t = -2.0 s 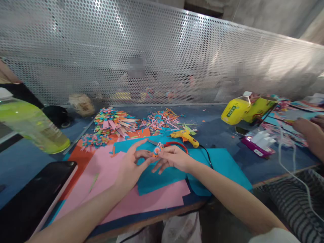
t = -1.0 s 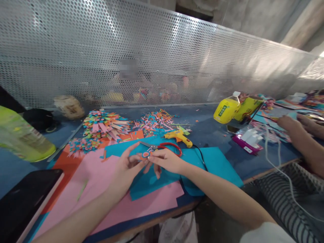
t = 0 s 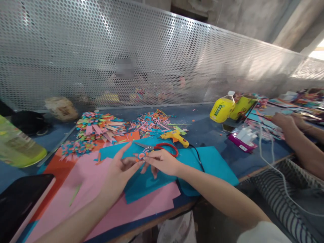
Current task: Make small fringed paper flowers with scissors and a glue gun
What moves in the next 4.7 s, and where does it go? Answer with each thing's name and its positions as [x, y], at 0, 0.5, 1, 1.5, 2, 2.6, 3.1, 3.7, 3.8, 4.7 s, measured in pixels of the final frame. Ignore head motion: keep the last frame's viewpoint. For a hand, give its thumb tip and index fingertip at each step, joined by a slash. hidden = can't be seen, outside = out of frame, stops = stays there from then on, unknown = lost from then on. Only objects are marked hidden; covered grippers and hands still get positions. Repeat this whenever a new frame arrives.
small orange, pink and blue paper flower: [142, 155] [141, 155] [148, 146] [153, 139] [162, 135] [147, 154] [145, 159] stops
left hand: [143, 161]/[132, 142] [143, 161]/[131, 142] [141, 161]/[130, 143] [126, 152]/[120, 143] unknown
right hand: [145, 157]/[141, 166] [144, 159]/[142, 169] [149, 148]/[148, 158] [154, 139]/[154, 145] [163, 129]/[164, 136] [148, 157]/[152, 164] [146, 159]/[149, 166] [146, 160]/[147, 165] stops

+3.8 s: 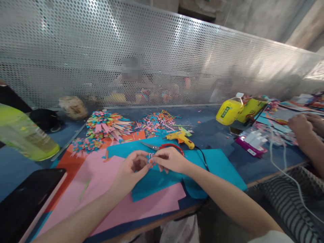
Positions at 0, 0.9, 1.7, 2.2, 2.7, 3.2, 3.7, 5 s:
left hand: [151, 163]/[147, 156] [150, 164]/[146, 156] [150, 164]/[146, 156] [148, 161]/[146, 155] [147, 158]/[144, 154] [146, 158]/[142, 153] [144, 156]/[142, 150] [149, 161]/[146, 150]

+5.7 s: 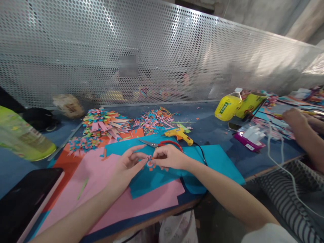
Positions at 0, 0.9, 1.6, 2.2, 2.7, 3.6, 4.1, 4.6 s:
left hand: [147, 159]/[144, 148] [148, 160]/[146, 148] [146, 158]/[143, 146] [149, 159]/[146, 149] [150, 160]/[146, 150] [149, 159]/[144, 150] [142, 155]/[144, 148] [141, 155]/[142, 145]

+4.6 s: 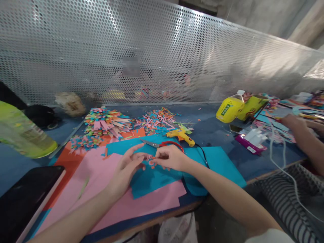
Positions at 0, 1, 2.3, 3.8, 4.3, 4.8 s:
small orange, pink and blue paper flower: [150, 161] [151, 161] [151, 155] [150, 160] stops
left hand: [144, 155]/[144, 145] [145, 157]/[145, 146] [148, 158]/[144, 149] [151, 160]/[148, 150] [150, 160]/[145, 150] [151, 159]/[146, 149]
right hand: [152, 164]/[158, 165] [152, 163]/[158, 165] [154, 154]/[155, 159] [154, 159]/[155, 163] stops

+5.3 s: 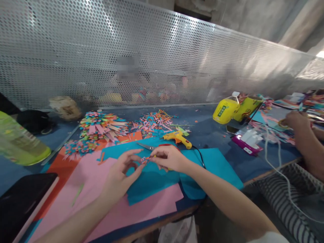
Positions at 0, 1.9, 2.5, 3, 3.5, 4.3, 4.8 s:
small orange, pink and blue paper flower: [144, 161] [147, 172] [146, 172] stops
small orange paper strip: [102, 157] [102, 157] [102, 157] [102, 157] [88, 156] [150, 155] [148, 158]
left hand: [143, 163]/[140, 151] [116, 168]/[118, 149] [139, 177]/[147, 172] [98, 165]/[107, 151] [90, 158]/[96, 149] [150, 154]/[151, 154] [148, 158]/[147, 156]
right hand: [152, 159]/[151, 160] [164, 158]/[159, 150] [157, 160]/[151, 157] [158, 158]/[153, 156] [158, 159]/[153, 156] [153, 160]/[154, 164] [152, 161]/[152, 165]

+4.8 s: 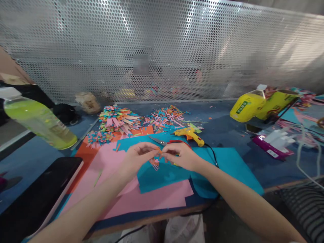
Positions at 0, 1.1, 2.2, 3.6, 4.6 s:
small orange paper strip: [159, 151] [150, 146] [135, 137] [140, 136] [141, 137]
left hand: [159, 152]/[158, 150] [153, 147]/[149, 145] [142, 139]/[136, 134] [142, 139]/[139, 131] [142, 139]/[140, 134]
right hand: [163, 155]/[162, 159] [183, 137]/[190, 130] [166, 160]/[169, 149] [171, 162]/[172, 150] [171, 165]/[171, 152]

